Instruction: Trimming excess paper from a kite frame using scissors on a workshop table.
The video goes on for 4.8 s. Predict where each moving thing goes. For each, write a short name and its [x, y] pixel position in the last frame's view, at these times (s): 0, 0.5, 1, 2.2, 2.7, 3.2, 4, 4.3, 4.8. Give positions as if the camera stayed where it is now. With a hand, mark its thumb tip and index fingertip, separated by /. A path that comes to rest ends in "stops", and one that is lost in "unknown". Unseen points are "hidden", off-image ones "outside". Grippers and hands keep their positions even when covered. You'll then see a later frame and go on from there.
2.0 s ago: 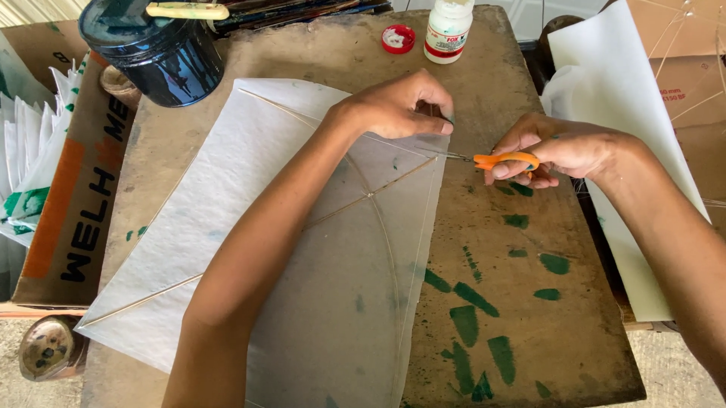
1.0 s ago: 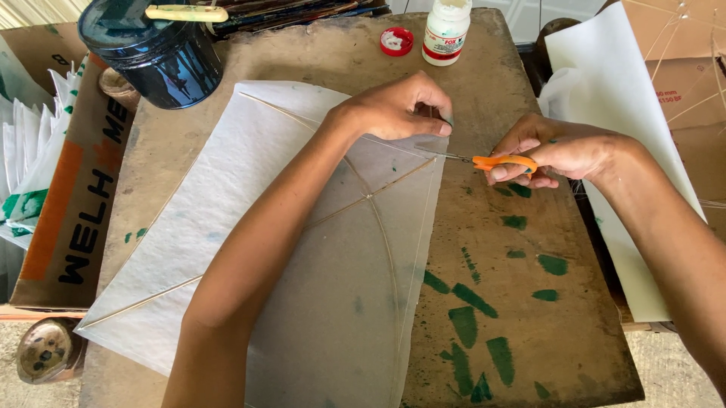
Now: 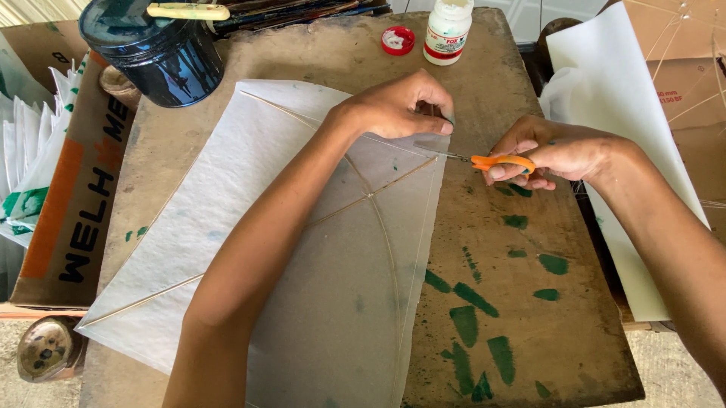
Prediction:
orange-handled scissors: [480, 161] [476, 162] [476, 161] [473, 162] [469, 161] [466, 160] [457, 157] [456, 158] [450, 156]
right hand: [492, 179]/[497, 190] [487, 180]/[493, 192] [488, 182]/[492, 190] [484, 181]/[488, 191] [479, 179]/[480, 190] [476, 178]/[476, 186] [467, 175]/[469, 186] [466, 177]/[471, 186] [459, 173]/[465, 184]

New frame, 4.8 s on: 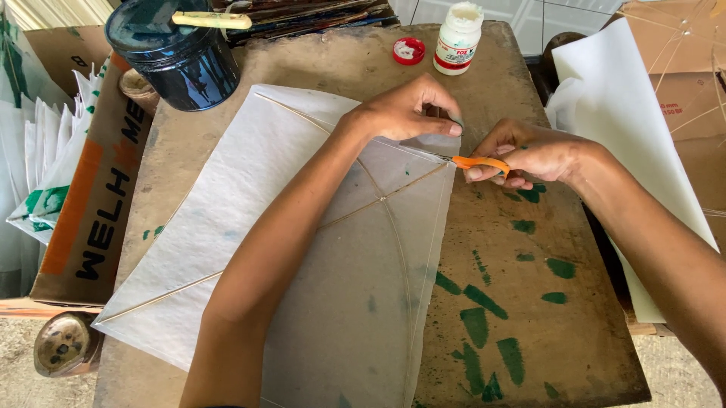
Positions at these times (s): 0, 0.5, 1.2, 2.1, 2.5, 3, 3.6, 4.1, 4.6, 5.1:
orange-handled scissors: [461, 161] [457, 160] [448, 156] [445, 157] [444, 158] [446, 159] [436, 154] [434, 155] [435, 156] [425, 153]
left hand: [463, 134]/[458, 137] [461, 133]/[457, 137] [462, 133]/[458, 135] [457, 119]/[451, 124] [414, 101]/[407, 110] [409, 116]/[396, 121] [410, 121]/[399, 125] stops
right hand: [469, 178]/[474, 188] [466, 177]/[471, 189] [457, 172]/[466, 185] [456, 175]/[457, 185] [455, 178]/[454, 188] [455, 178]/[460, 189] [444, 172]/[468, 182] [443, 170]/[447, 184] [444, 173]/[447, 186] [433, 168]/[443, 181]

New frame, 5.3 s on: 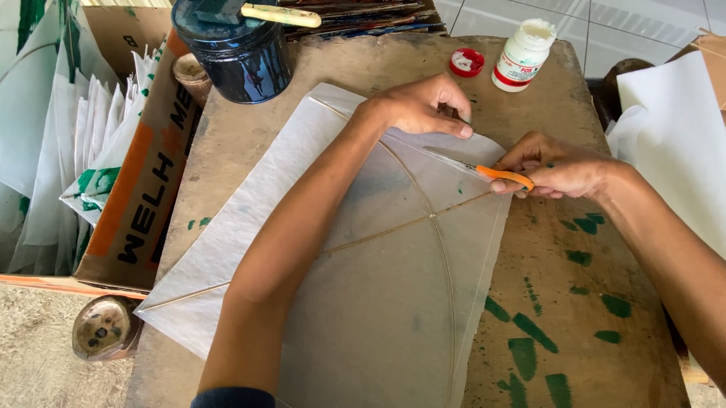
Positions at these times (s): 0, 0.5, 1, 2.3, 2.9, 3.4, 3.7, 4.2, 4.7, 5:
orange-handled scissors: [483, 170] [477, 167] [476, 165] [467, 164] [465, 164] [459, 160] [455, 159] [449, 156] stops
left hand: [472, 136]/[456, 138] [473, 137]/[457, 138] [473, 134]/[458, 137] [473, 134]/[459, 136] [472, 133]/[456, 136] [473, 129]/[476, 126] [472, 129]/[475, 125] [473, 126]/[478, 126] [473, 125]/[479, 126] [467, 114]/[474, 117]
right hand: [492, 189]/[498, 203] [485, 185]/[485, 197] [485, 182]/[495, 197] [474, 185]/[477, 195] [472, 185]/[475, 196] [466, 179]/[461, 179] [458, 181]/[459, 181] [454, 177]/[452, 177] stops

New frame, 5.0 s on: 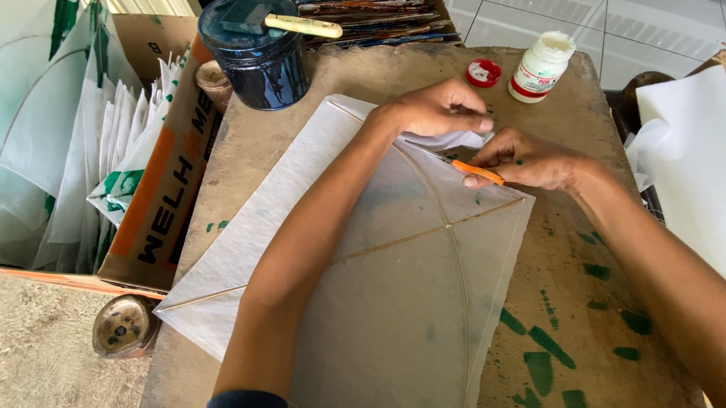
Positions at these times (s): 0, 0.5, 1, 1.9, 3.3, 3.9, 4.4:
orange-handled scissors: [461, 165] [460, 166] [458, 162] [452, 162] [445, 159] [429, 147] [423, 145]
left hand: [484, 125]/[490, 128] [427, 118]/[421, 124] [431, 118]/[423, 122] [431, 116]/[425, 122] [431, 116]/[425, 120] stops
right hand: [464, 188]/[465, 187] [467, 185]/[461, 188] [461, 179]/[449, 181] [455, 178]/[456, 191] [447, 178]/[448, 185] [428, 165]/[467, 171] [422, 161]/[455, 171]

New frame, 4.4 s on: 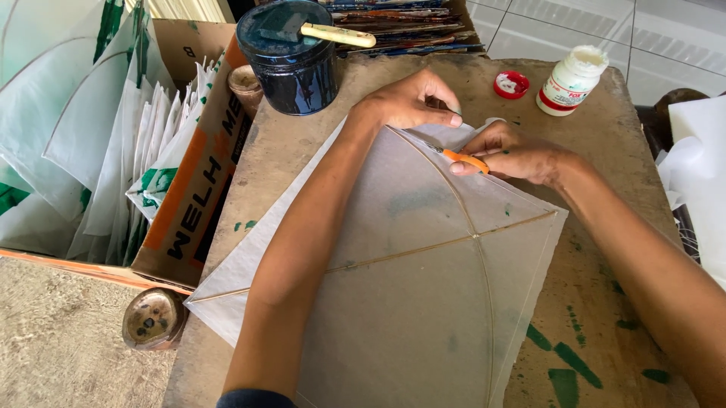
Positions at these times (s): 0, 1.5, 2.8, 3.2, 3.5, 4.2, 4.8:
orange-handled scissors: [450, 154] [451, 158] [437, 147] [435, 147] [434, 147] [432, 142] [438, 146]
left hand: [460, 123]/[456, 127] [446, 96]/[401, 94] [447, 98]/[400, 89] [446, 98]/[400, 91] [445, 99]/[399, 90] [441, 98]/[407, 105] [438, 82]/[412, 103]
right hand: [449, 170]/[481, 181] [450, 178]/[470, 190] [438, 163]/[458, 174] [437, 165]/[465, 172] [437, 167]/[463, 176] [435, 158]/[429, 161] [439, 168]/[438, 165]

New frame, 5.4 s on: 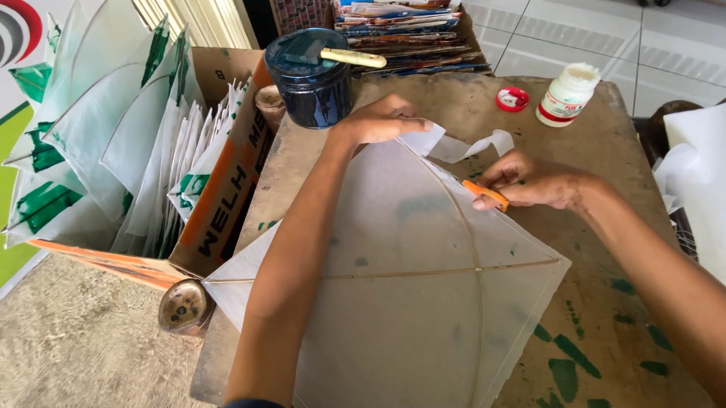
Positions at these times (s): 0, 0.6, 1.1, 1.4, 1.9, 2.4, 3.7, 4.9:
orange-handled scissors: [470, 186] [455, 179] [436, 166] [434, 164] [435, 165] [435, 165] [427, 160] [422, 153]
left hand: [429, 128]/[412, 137] [432, 136]/[437, 129] [430, 126]/[422, 134] [430, 125]/[422, 134] [431, 126]/[413, 134] [431, 125]/[412, 133] [430, 126]/[416, 135] [430, 124]/[423, 131]
right hand: [473, 209]/[473, 206] [457, 196]/[465, 201] [435, 182]/[468, 183] [433, 179]/[458, 186] [434, 181]/[451, 191] [433, 181]/[458, 191] [427, 175]/[439, 185] [422, 169]/[427, 174]

